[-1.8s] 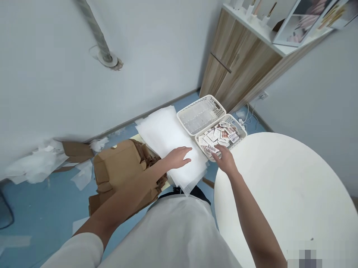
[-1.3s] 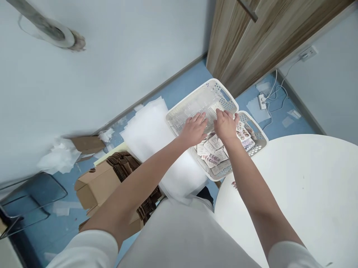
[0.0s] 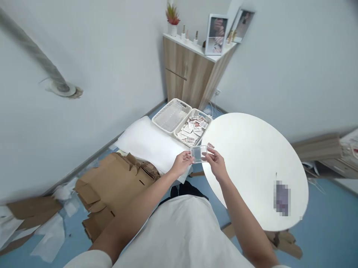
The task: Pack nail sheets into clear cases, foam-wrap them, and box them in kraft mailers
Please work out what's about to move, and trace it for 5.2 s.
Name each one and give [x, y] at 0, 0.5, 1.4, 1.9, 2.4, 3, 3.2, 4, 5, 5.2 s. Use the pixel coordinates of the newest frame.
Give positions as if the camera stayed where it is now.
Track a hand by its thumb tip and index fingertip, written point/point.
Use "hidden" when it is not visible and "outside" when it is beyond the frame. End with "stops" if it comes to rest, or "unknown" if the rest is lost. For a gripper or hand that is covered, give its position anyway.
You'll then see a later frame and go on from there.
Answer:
clear plastic hinged case: [199, 153] [228, 181] [276, 201] [272, 194] [267, 191] [270, 195] [270, 196] [276, 195] [263, 193] [261, 193]
left hand: [195, 158]/[193, 154] [224, 183]/[221, 178] [275, 207]/[271, 195] [273, 191]/[266, 189] [267, 186]/[259, 179] [264, 207]/[266, 181] [267, 207]/[269, 186] [276, 208]/[274, 186] [261, 203]/[262, 182] [258, 203]/[260, 183]
right hand: [207, 155]/[207, 150] [239, 189]/[239, 181] [286, 203]/[278, 202] [284, 200]/[274, 195] [270, 211]/[272, 198] [271, 210]/[276, 200] [271, 211]/[275, 201] [277, 211]/[281, 200] [263, 206]/[267, 197] [262, 207]/[266, 197]

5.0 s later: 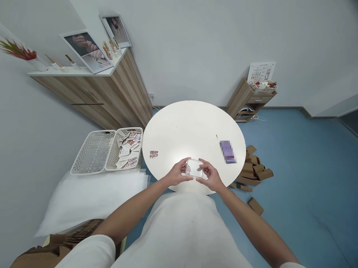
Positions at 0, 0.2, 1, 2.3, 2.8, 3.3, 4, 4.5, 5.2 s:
clear plastic hinged case: [194, 168] [193, 170] [189, 170] [187, 168] [190, 169] [195, 167] [193, 163] [193, 159] [194, 160]
left hand: [194, 180]/[192, 159] [191, 181]/[191, 161] [183, 175]/[183, 161] [181, 177]/[182, 173] [185, 174]/[184, 168] [190, 173]/[189, 168] [190, 175]/[189, 170] [190, 173]/[187, 167] [153, 166]/[151, 159]
right hand: [198, 180]/[200, 168] [196, 182]/[199, 170] [191, 181]/[193, 170] [194, 165]/[191, 163] [195, 177]/[198, 169] [198, 176]/[200, 169] [198, 176]/[198, 170] [199, 172]/[198, 166] [170, 167]/[171, 162]

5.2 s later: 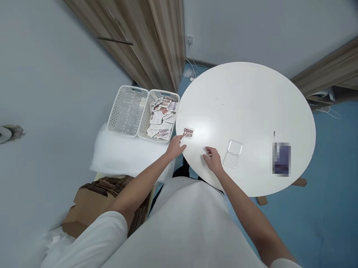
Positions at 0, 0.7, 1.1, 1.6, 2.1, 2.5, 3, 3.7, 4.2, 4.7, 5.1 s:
clear plastic hinged case: [233, 153] [233, 153] [233, 153] [233, 153] [233, 153] [232, 154] [232, 153] [232, 152] [232, 153] [231, 166] [231, 176]
card of pink press-on nails: [188, 132] [188, 133] [189, 135] [203, 149] [229, 164] [229, 161] [229, 160] [229, 158] [229, 159] [228, 171] [227, 181]
left hand: [185, 146]/[183, 137] [185, 140]/[186, 129] [184, 140]/[186, 128] [198, 153]/[201, 142] [223, 169]/[227, 157] [222, 165]/[227, 154] [222, 164]/[228, 153] [222, 164]/[227, 152] [223, 163]/[218, 153] [225, 168]/[220, 164] [222, 177]/[220, 172]
right hand: [204, 155]/[205, 148] [192, 140]/[195, 129] [193, 140]/[195, 130] [207, 156]/[210, 143] [232, 171]/[235, 159] [233, 168]/[235, 156] [232, 167]/[234, 155] [232, 167]/[234, 155] [236, 169]/[238, 156] [235, 179]/[237, 165] [234, 191]/[238, 176]

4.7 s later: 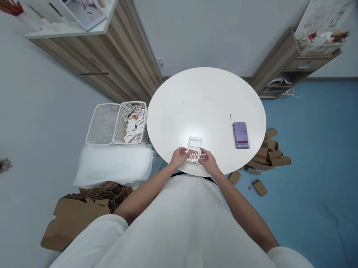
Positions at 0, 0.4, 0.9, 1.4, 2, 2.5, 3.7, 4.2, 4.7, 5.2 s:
clear plastic hinged case: [194, 149] [188, 154] [187, 157] [191, 157] [192, 165] [197, 162] [216, 154] [208, 148] [170, 142] [155, 132]
card of pink press-on nails: [193, 155] [187, 160] [186, 163] [190, 165] [192, 164] [197, 162] [216, 155] [208, 149] [171, 143] [155, 132]
left hand: [190, 153]/[187, 151] [181, 158]/[182, 155] [179, 164]/[181, 158] [182, 165]/[184, 159] [184, 166]/[186, 159] [191, 170]/[194, 167] [208, 159]/[205, 150] [204, 159]/[202, 148] [171, 149]/[166, 142] [155, 140]/[151, 133]
right hand: [199, 160]/[200, 148] [193, 167]/[196, 154] [197, 159]/[197, 152] [201, 159]/[201, 149] [200, 172]/[202, 162] [203, 170]/[207, 161] [221, 161]/[224, 155] [215, 154]/[216, 148] [174, 150]/[178, 139] [156, 139]/[161, 129]

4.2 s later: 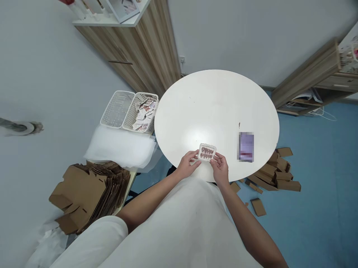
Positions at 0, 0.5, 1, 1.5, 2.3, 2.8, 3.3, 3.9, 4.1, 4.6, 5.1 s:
clear plastic hinged case: [207, 153] [172, 139] [160, 126] [161, 123] stops
card of pink press-on nails: [207, 153] [172, 139] [160, 126] [161, 123] stops
white foam wrap sheet: [121, 147] [121, 147] [121, 147] [121, 147] [121, 147] [121, 147] [121, 147] [113, 146] [113, 147] [111, 146] [105, 146]
left hand: [200, 162]/[200, 151] [171, 146]/[168, 137] [159, 133]/[156, 126] [160, 133]/[156, 125] [159, 141]/[153, 131] [147, 160]/[145, 156] [126, 146]/[128, 146] [128, 145]/[131, 147] [125, 147]/[128, 148] [123, 148]/[127, 150] [121, 141]/[118, 141]
right hand: [212, 160]/[215, 154] [174, 146]/[180, 137] [160, 132]/[167, 125] [160, 132]/[168, 122] [159, 139]/[168, 128] [153, 152]/[155, 144] [128, 152]/[135, 144] [125, 157]/[126, 147] [123, 159]/[121, 150] [123, 146]/[125, 138] [122, 142]/[116, 140]

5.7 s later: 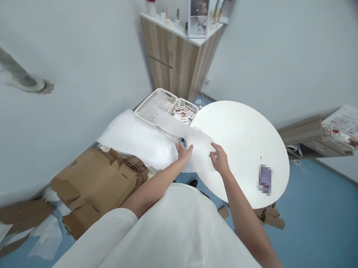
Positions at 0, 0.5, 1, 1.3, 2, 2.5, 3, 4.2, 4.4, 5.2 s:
clear plastic hinged case: [196, 133] [196, 133] [196, 133] [196, 133] [196, 133] [196, 133] [196, 133] [196, 133] [196, 133] [213, 148]
card of pink press-on nails: [196, 133] [196, 133] [196, 133] [196, 133] [196, 133] [196, 133] [196, 133] hidden hidden [213, 148]
white foam wrap sheet: [189, 140] [227, 160] [225, 161] [224, 159] [228, 156] stops
left hand: [192, 146]/[180, 142] [218, 171]/[214, 158] [215, 173]/[215, 166] [215, 175]/[216, 165] [214, 182]/[217, 174] [213, 181]/[216, 172] [213, 181]/[216, 173] [198, 143]/[193, 133] [196, 142]/[191, 132] [209, 154]/[209, 147]
right hand: [212, 153]/[211, 144] [243, 181]/[245, 172] [237, 186]/[238, 176] [232, 190]/[234, 177] [231, 193]/[231, 184] [231, 192]/[231, 184] [231, 191]/[231, 183] [205, 146]/[206, 143] [201, 142]/[202, 138] [216, 160]/[217, 150]

